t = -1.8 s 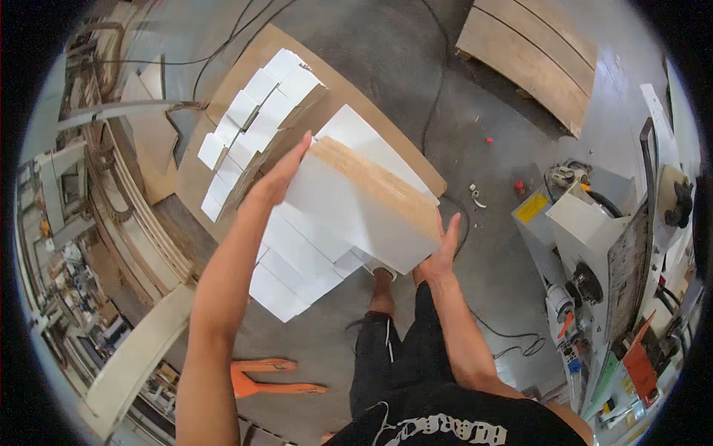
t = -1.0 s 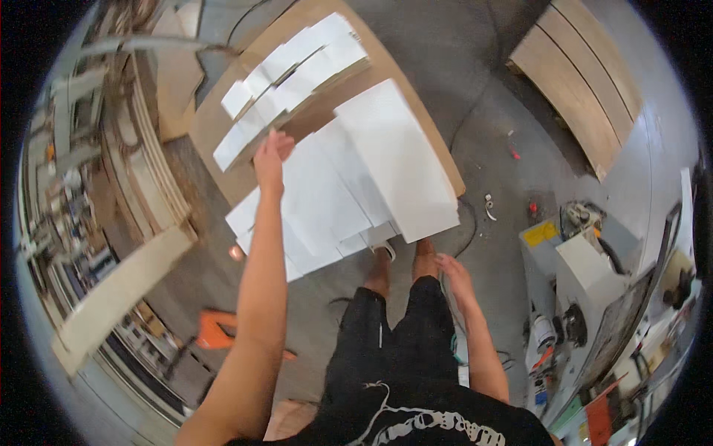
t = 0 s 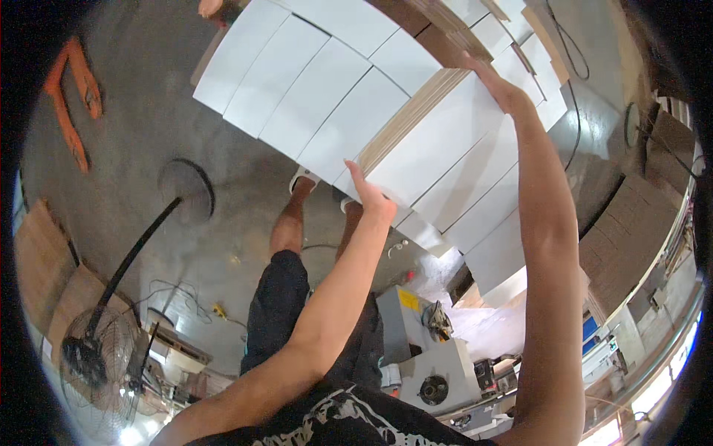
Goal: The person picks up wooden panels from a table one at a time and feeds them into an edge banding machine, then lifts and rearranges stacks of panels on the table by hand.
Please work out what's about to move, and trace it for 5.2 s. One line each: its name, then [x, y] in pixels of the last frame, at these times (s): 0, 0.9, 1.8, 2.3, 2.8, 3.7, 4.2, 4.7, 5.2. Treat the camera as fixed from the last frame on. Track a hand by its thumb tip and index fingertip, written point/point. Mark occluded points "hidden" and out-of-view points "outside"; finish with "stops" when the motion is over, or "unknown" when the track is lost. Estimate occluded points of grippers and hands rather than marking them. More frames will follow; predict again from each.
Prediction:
stack of white panels: [429, 136] [471, 214] [507, 212] stops
white wooden panel: hidden hidden [539, 255] [524, 300] [416, 392] [458, 399] [461, 407] [455, 407] [420, 423]
left hand: [344, 163]/[371, 153] [559, 144]/[511, 140] [480, 150]/[459, 146] [377, 284]/[370, 277] [474, 376]/[464, 363] [497, 397]/[491, 392] [498, 391]/[501, 381] [479, 393]/[481, 384] [427, 417]/[440, 407]
right hand: [461, 58]/[466, 61] [464, 280]/[457, 248] [492, 289]/[511, 291] [481, 310]/[512, 308] [368, 417]/[399, 413] [417, 423]/[424, 416] [445, 409]/[445, 402] [435, 411]/[436, 406] [399, 422]/[399, 420]

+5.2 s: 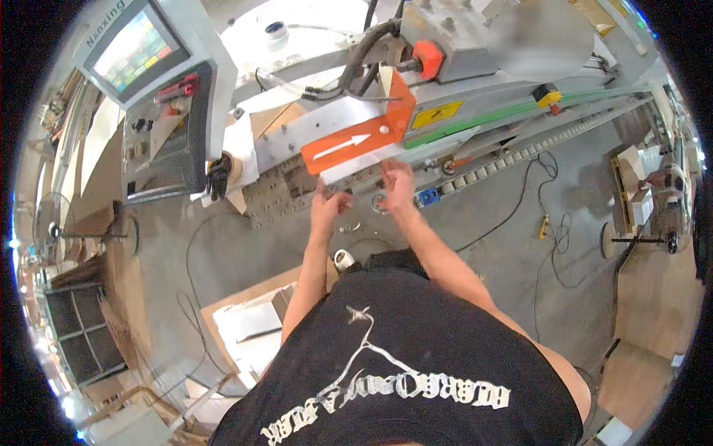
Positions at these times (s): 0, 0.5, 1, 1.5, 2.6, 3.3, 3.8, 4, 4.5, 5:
white wooden panel: hidden [259, 353] [254, 355] [244, 349] [271, 201] [352, 168] hidden hidden hidden hidden
left hand: [341, 196]/[326, 176] [330, 253]/[327, 248] [272, 336]/[269, 358] [251, 345]/[254, 356] [249, 218]/[246, 219] [319, 192]/[316, 186] [338, 232]/[340, 225] [304, 291]/[301, 290] [273, 336]/[268, 357] [255, 349]/[258, 362]
right hand: [388, 174]/[391, 163] [421, 194]/[419, 184] [421, 190]/[419, 180] [316, 280]/[313, 264] [317, 202]/[313, 201] [390, 170]/[387, 161] [429, 190]/[431, 174] [428, 191]/[430, 177] [438, 177]/[440, 170] [378, 206]/[377, 195]

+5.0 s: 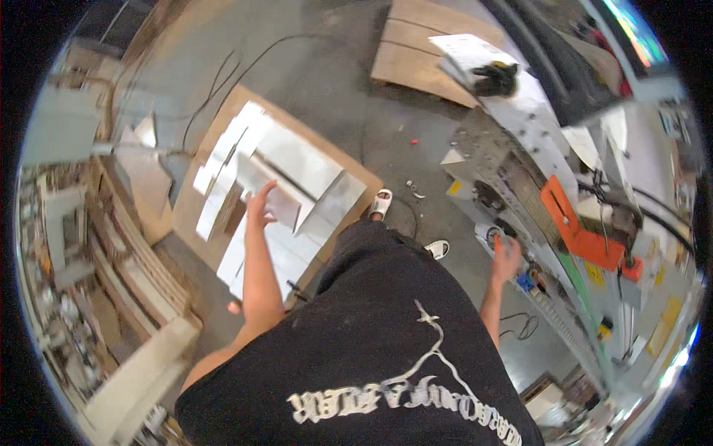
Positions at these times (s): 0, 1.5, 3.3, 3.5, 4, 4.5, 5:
white wooden panel: [270, 192] [499, 158] hidden hidden hidden hidden hidden
white wooden panel: hidden hidden [266, 191] [267, 192] [269, 171] [431, 159] [481, 146]
left hand: [271, 189]/[249, 196] [437, 117]/[437, 115] [284, 198]/[258, 210] [292, 188]/[260, 200] [266, 168]/[262, 166] [402, 126]/[382, 117] [434, 120]/[430, 113]
right hand: [501, 241]/[507, 235] [491, 181]/[488, 175] [516, 266]/[522, 262] [518, 270]/[524, 265] [462, 227]/[488, 210] [446, 211]/[443, 196] [493, 198]/[484, 192]

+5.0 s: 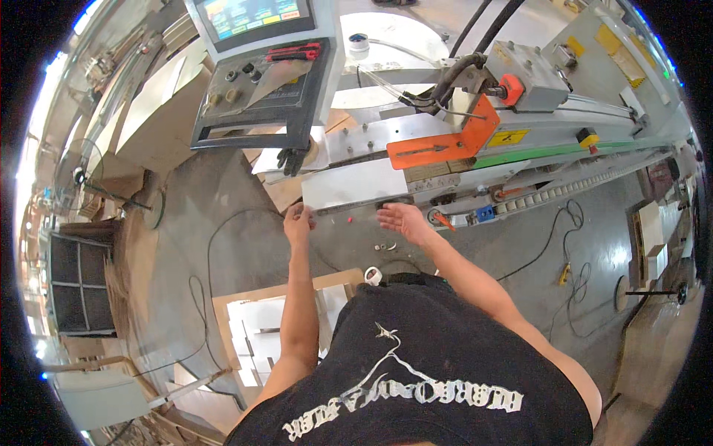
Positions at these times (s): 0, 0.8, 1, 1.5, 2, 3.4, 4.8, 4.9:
white wooden panel: [353, 184] [407, 175] [429, 175] hidden hidden hidden hidden hidden
white wooden panel: hidden hidden hidden [283, 335] [281, 342] [330, 221] [437, 163] [450, 164]
left hand: [308, 207]/[305, 205] [364, 193]/[363, 189] [396, 189]/[392, 182] [392, 246]/[390, 244] [302, 338]/[295, 356] [283, 226]/[278, 228] [389, 189]/[384, 182] [401, 187]/[396, 179]
right hand: [392, 203]/[385, 206] [439, 183]/[435, 181] [465, 179]/[462, 179] [486, 213]/[490, 201] [488, 207]/[493, 198] [366, 226]/[364, 225] [454, 184]/[454, 178] [464, 184]/[465, 177]

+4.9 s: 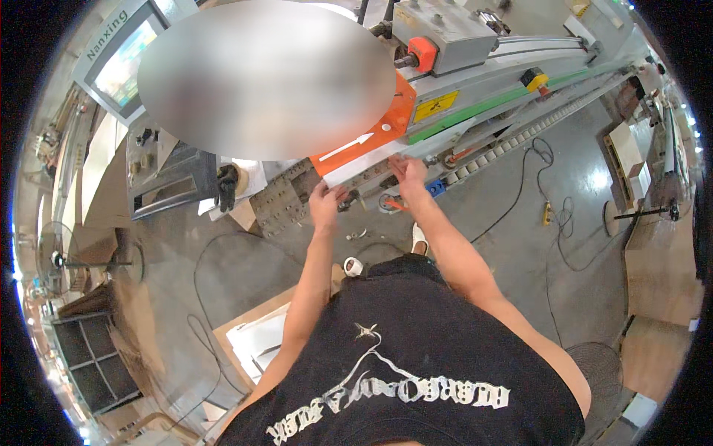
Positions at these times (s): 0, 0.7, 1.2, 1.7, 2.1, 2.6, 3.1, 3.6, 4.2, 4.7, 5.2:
white wooden panel: hidden [293, 362] [284, 357] [254, 354] [258, 262] [287, 199] [303, 186] [354, 165] hidden hidden hidden
left hand: [335, 189]/[330, 181] [318, 332]/[322, 338] [295, 340]/[293, 363] [254, 353]/[255, 360] [251, 269]/[247, 274] [252, 235]/[250, 235] [267, 218]/[270, 218] [317, 195]/[314, 189] [328, 259]/[331, 259] [287, 343]/[285, 359] [295, 341]/[295, 363]
right hand: [402, 164]/[402, 155] [426, 190]/[426, 177] [440, 182]/[440, 168] [328, 278]/[321, 247] [296, 273]/[292, 265] [334, 212]/[328, 214] [344, 179]/[338, 177] [391, 161]/[384, 161] [425, 192]/[430, 179] [432, 182]/[432, 166] [443, 181]/[438, 164]

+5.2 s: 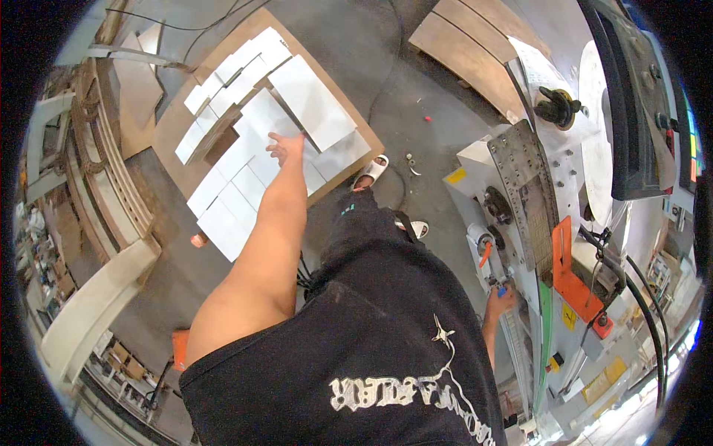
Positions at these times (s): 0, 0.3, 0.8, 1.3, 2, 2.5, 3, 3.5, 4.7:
white wooden panel: [273, 124] [275, 125] [378, 83] [509, 169] [527, 175] [536, 236] hidden hidden hidden
white wooden panel: hidden hidden hidden hidden hidden hidden hidden [273, 126] [331, 76]
left hand: [304, 131]/[270, 134] [300, 133]/[261, 135] [377, 93]/[374, 88] [481, 106]/[471, 86] [493, 127]/[492, 120] [525, 209]/[523, 198] [448, 224]/[449, 216] [293, 163]/[278, 166] [333, 91]/[347, 98]
right hand: [494, 288]/[509, 285] [494, 291]/[508, 284] [424, 201]/[458, 169] [507, 221]/[497, 209] [518, 209]/[516, 200] [526, 262]/[527, 255] [490, 290]/[503, 289] [502, 284]/[504, 284] [440, 216]/[455, 188]

